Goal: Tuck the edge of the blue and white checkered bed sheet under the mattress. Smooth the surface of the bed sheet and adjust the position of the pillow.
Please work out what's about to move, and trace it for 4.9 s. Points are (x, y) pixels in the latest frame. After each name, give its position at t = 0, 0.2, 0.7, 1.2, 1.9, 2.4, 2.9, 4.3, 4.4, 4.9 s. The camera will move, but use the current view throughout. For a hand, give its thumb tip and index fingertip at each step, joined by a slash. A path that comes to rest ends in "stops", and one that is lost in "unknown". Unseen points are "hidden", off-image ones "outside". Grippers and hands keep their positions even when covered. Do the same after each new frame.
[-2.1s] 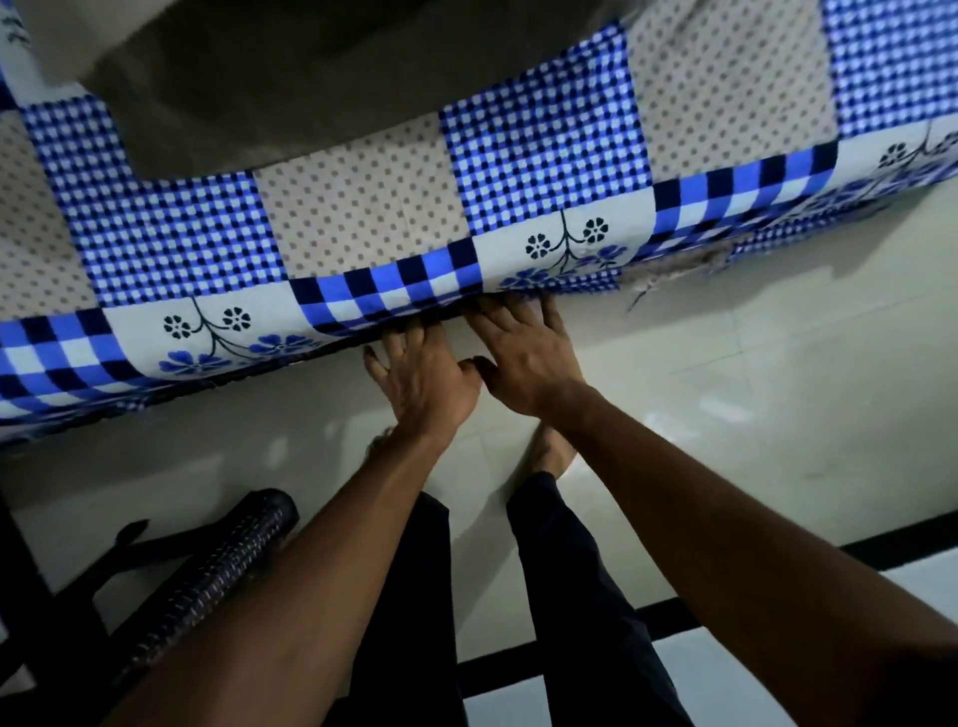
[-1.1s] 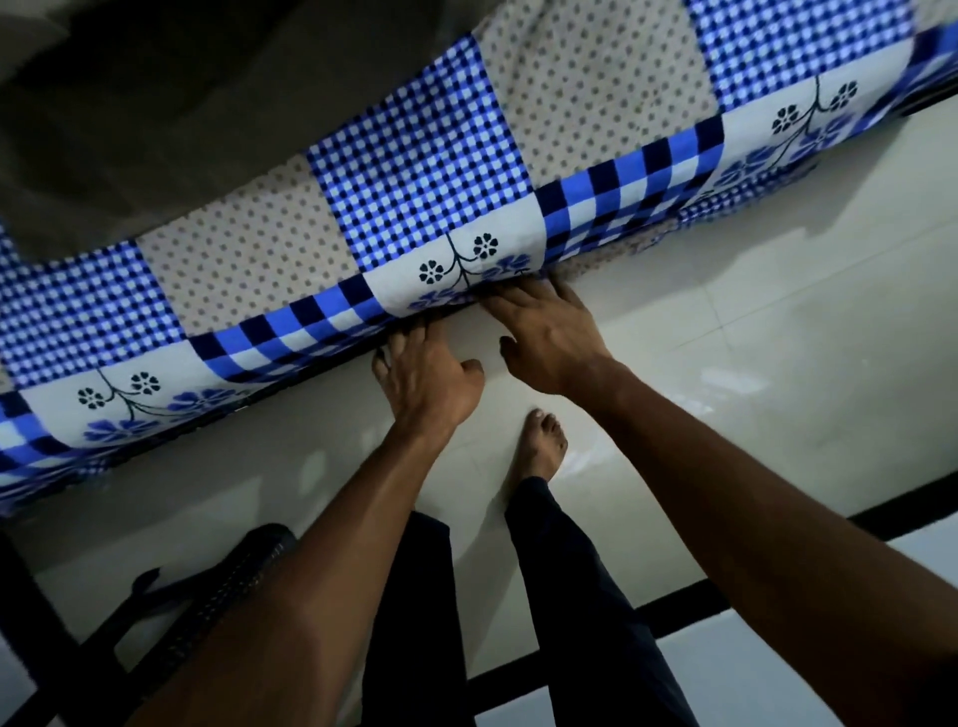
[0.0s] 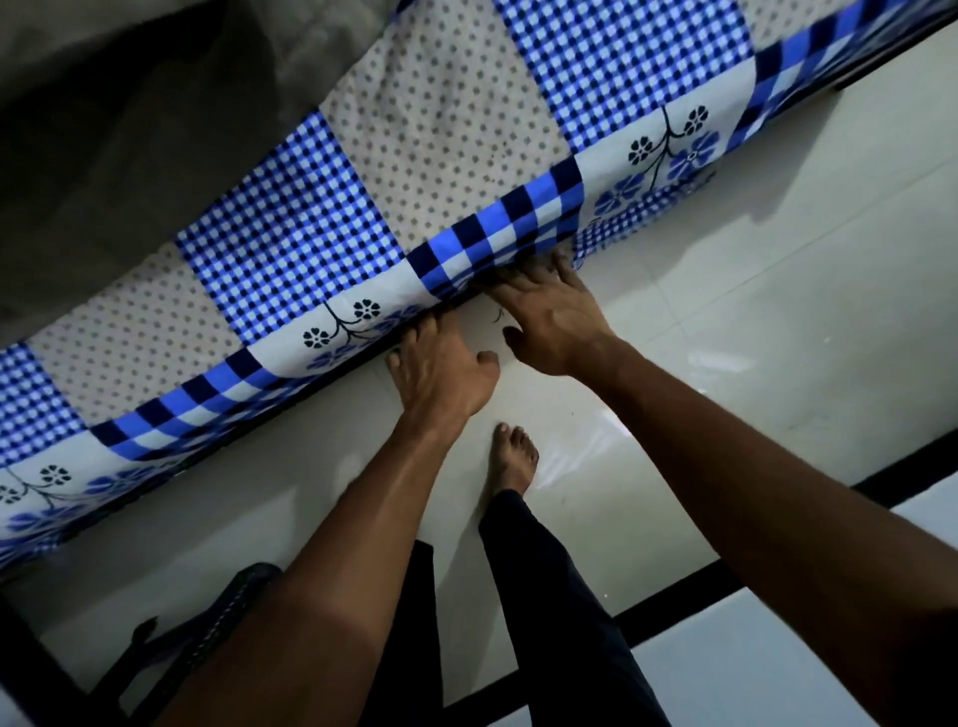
blue and white checkered bed sheet: (404, 210) (418, 193) (419, 195) (450, 170) (536, 111) (555, 94) (555, 93) outside outside outside
left hand: (481, 348)/(444, 304) (507, 355)/(474, 295) (516, 343)/(485, 283) (537, 332)/(520, 268) (593, 289)/(556, 240) (594, 286)/(582, 223) (646, 262)/(620, 210) outside outside outside
right hand: (509, 334)/(484, 275) (501, 328)/(475, 276) (533, 311)/(514, 247) (587, 284)/(563, 234) (613, 264)/(580, 220) (654, 234)/(650, 192) (662, 231)/(641, 179) outside outside outside

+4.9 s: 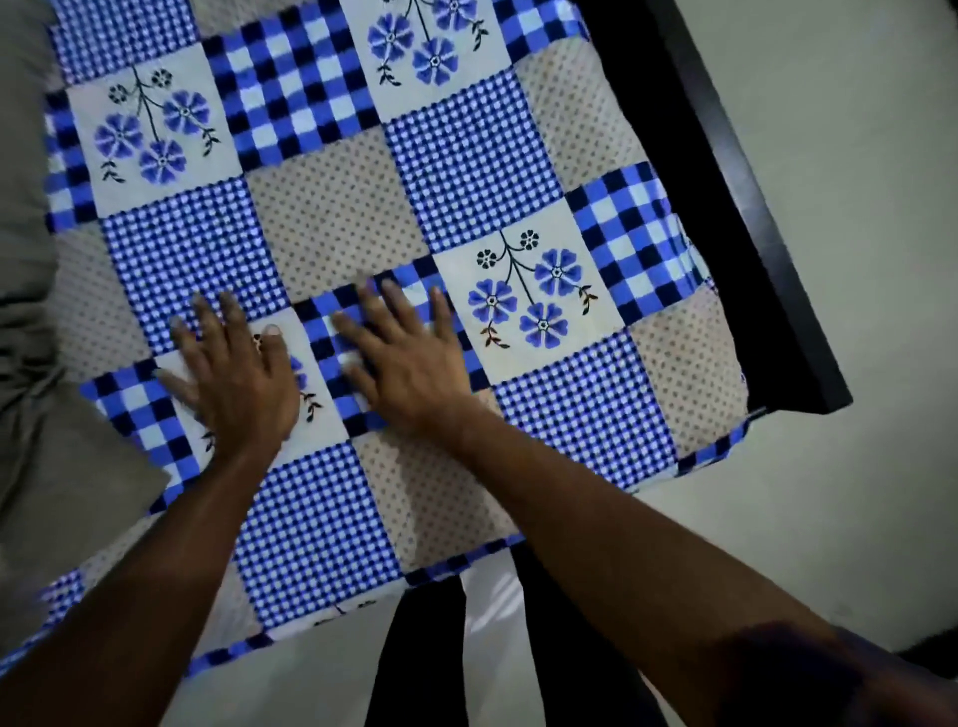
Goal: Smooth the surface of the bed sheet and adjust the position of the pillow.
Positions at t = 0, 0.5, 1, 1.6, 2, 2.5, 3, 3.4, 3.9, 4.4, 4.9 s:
blue and white checkered bed sheet: (389, 285) (355, 292) (386, 282) (382, 243) (389, 220) (357, 236) (396, 221) (379, 239) (369, 241) (341, 234) (344, 256)
left hand: (264, 335)/(220, 309) (524, 212)/(494, 168) (310, 148)/(243, 110) (145, 41)/(101, 21) outside outside outside outside (372, 49)/(351, 7) (475, 171)/(437, 122) (387, 294)/(349, 255)
right hand: (348, 370)/(344, 318) (554, 191)/(573, 152) (412, 97)/(431, 47) (190, 59)/(177, 25) outside outside outside outside outside (504, 124)/(525, 73) (415, 279)/(416, 231)

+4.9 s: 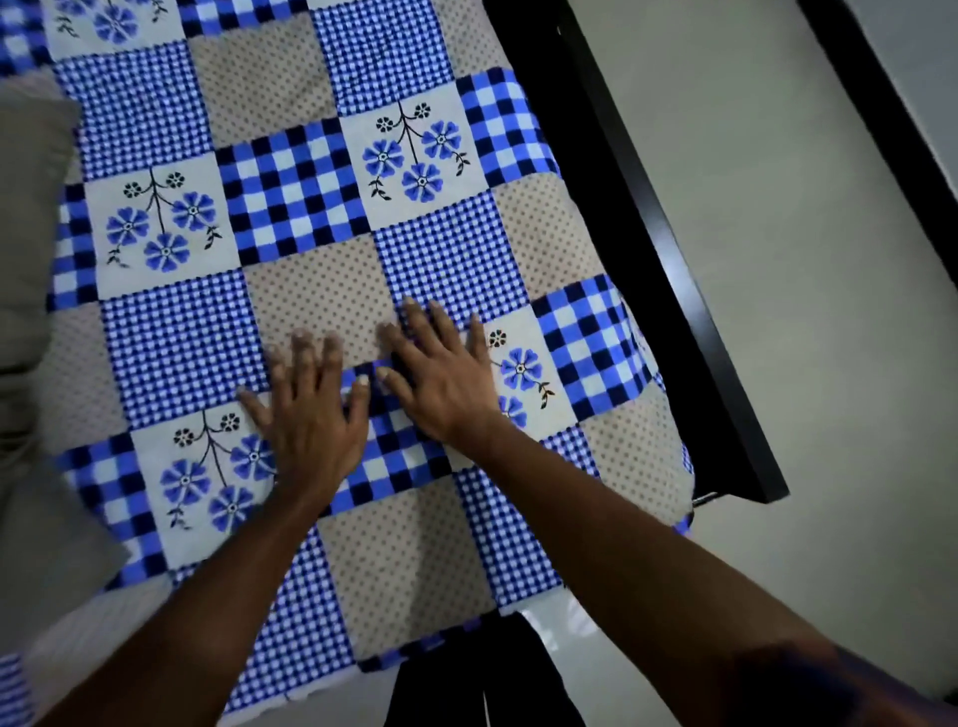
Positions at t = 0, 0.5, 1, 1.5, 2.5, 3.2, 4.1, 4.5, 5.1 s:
blue and white checkered bed sheet: (329, 315) (323, 347) (316, 355) (377, 321) (377, 321) (377, 321) (377, 321) (74, 412) (147, 393)
stack of two beige pillows: (27, 367) (27, 367) (27, 367) (27, 367) outside (119, 303) (508, 290) (551, 253) (551, 253)
left hand: (360, 382)/(329, 342) (561, 526)/(546, 470) (509, 561)/(478, 494) (287, 472)/(282, 447) outside outside (183, 380)/(218, 366) (91, 491)/(91, 448) outside
right hand: (388, 370)/(393, 325) (581, 396)/(606, 358) (587, 475)/(614, 425) (409, 489)/(412, 465) outside outside (283, 260)/(323, 206) (43, 457)/(87, 385) outside/(1, 260)

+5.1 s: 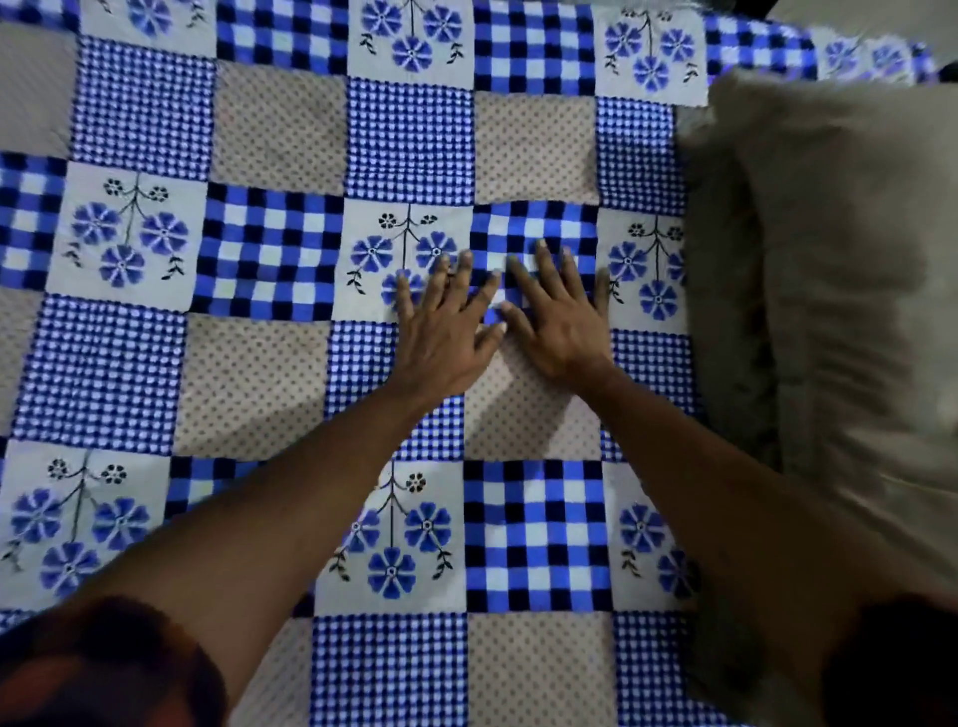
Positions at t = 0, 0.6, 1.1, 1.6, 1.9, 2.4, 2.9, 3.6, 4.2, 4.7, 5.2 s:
blue and white checkered bed sheet: (359, 352) (413, 307) (434, 309) (450, 314) (432, 312) (419, 305) (374, 331) (369, 357) (334, 362) (305, 357) (299, 368)
left hand: (500, 325)/(488, 273) (485, 145)/(458, 93) (492, 62)/(456, 12) (491, 26)/(450, 23) (499, 23)/(447, 21) (516, 39)/(484, 12) (399, 304)/(385, 259) (284, 308)/(260, 259) (118, 645)/(79, 599) outside/(42, 720) (88, 580)/(51, 534)
right hand: (504, 303)/(516, 256) (495, 123)/(510, 83) (494, 49)/(517, 10) (502, 9)/(530, 11) (555, 77)/(586, 51) outside (432, 277)/(430, 226) (350, 426)/(359, 374) (241, 632)/(229, 562) (222, 701)/(208, 627) (114, 653)/(131, 572)

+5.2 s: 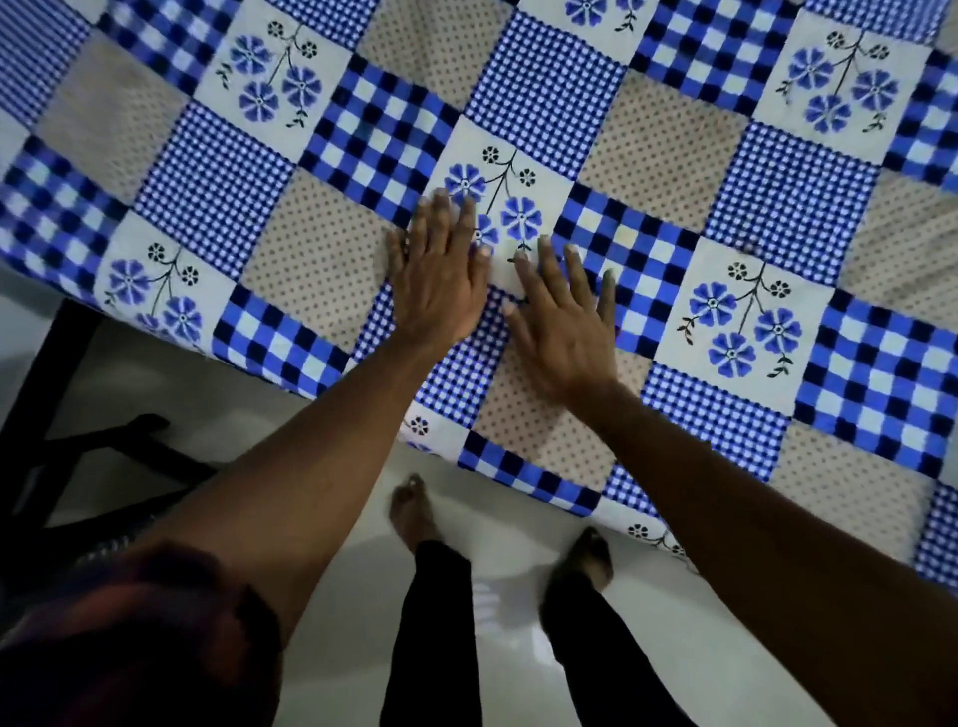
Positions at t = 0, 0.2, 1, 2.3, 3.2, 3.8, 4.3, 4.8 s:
blue and white checkered bed sheet: (524, 232) (447, 216) (324, 162) (138, 83) (161, 37) outside outside outside
left hand: (481, 250)/(460, 205) (353, 273)/(325, 230) (188, 209)/(159, 178) outside outside outside outside outside
right hand: (510, 302)/(526, 254) (435, 255)/(456, 212) (244, 187)/(270, 143) (24, 105)/(47, 63) outside outside outside outside

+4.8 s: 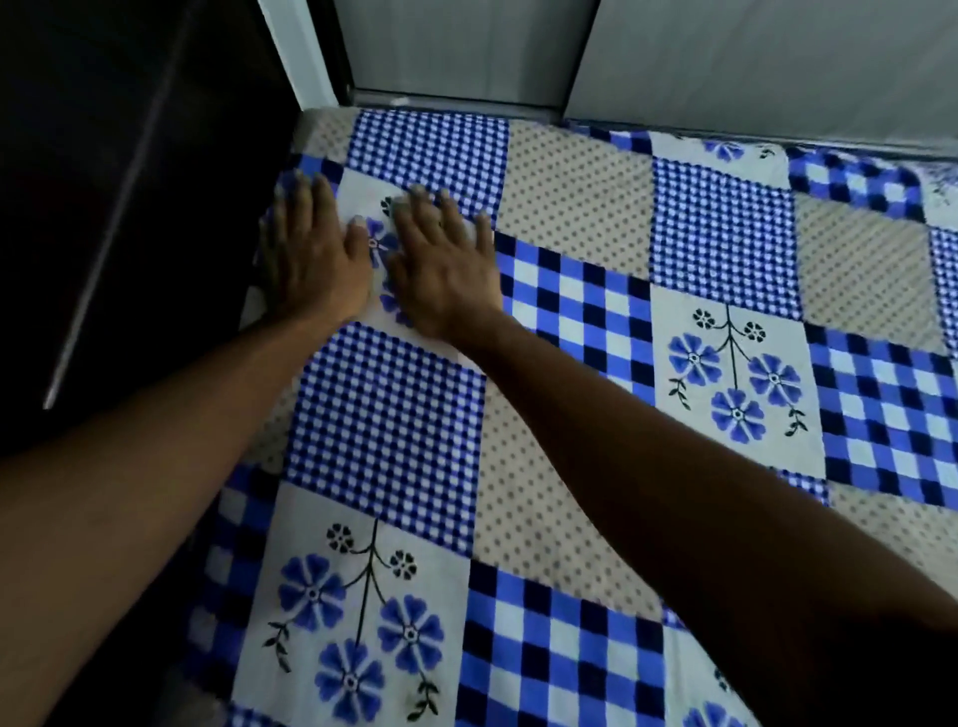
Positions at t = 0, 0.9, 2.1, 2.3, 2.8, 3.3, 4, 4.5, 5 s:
blue and white checkered bed sheet: (591, 412) (519, 370) (627, 500) (634, 542) outside outside outside outside outside
left hand: (354, 223)/(312, 180) (395, 155)/(341, 116) (384, 514)/(364, 442) (249, 703)/(216, 623) outside outside outside outside outside
right hand: (394, 250)/(406, 198) (394, 117)/(408, 118) (556, 465)/(572, 401) (330, 660)/(337, 566) outside/(559, 687) outside outside outside outside

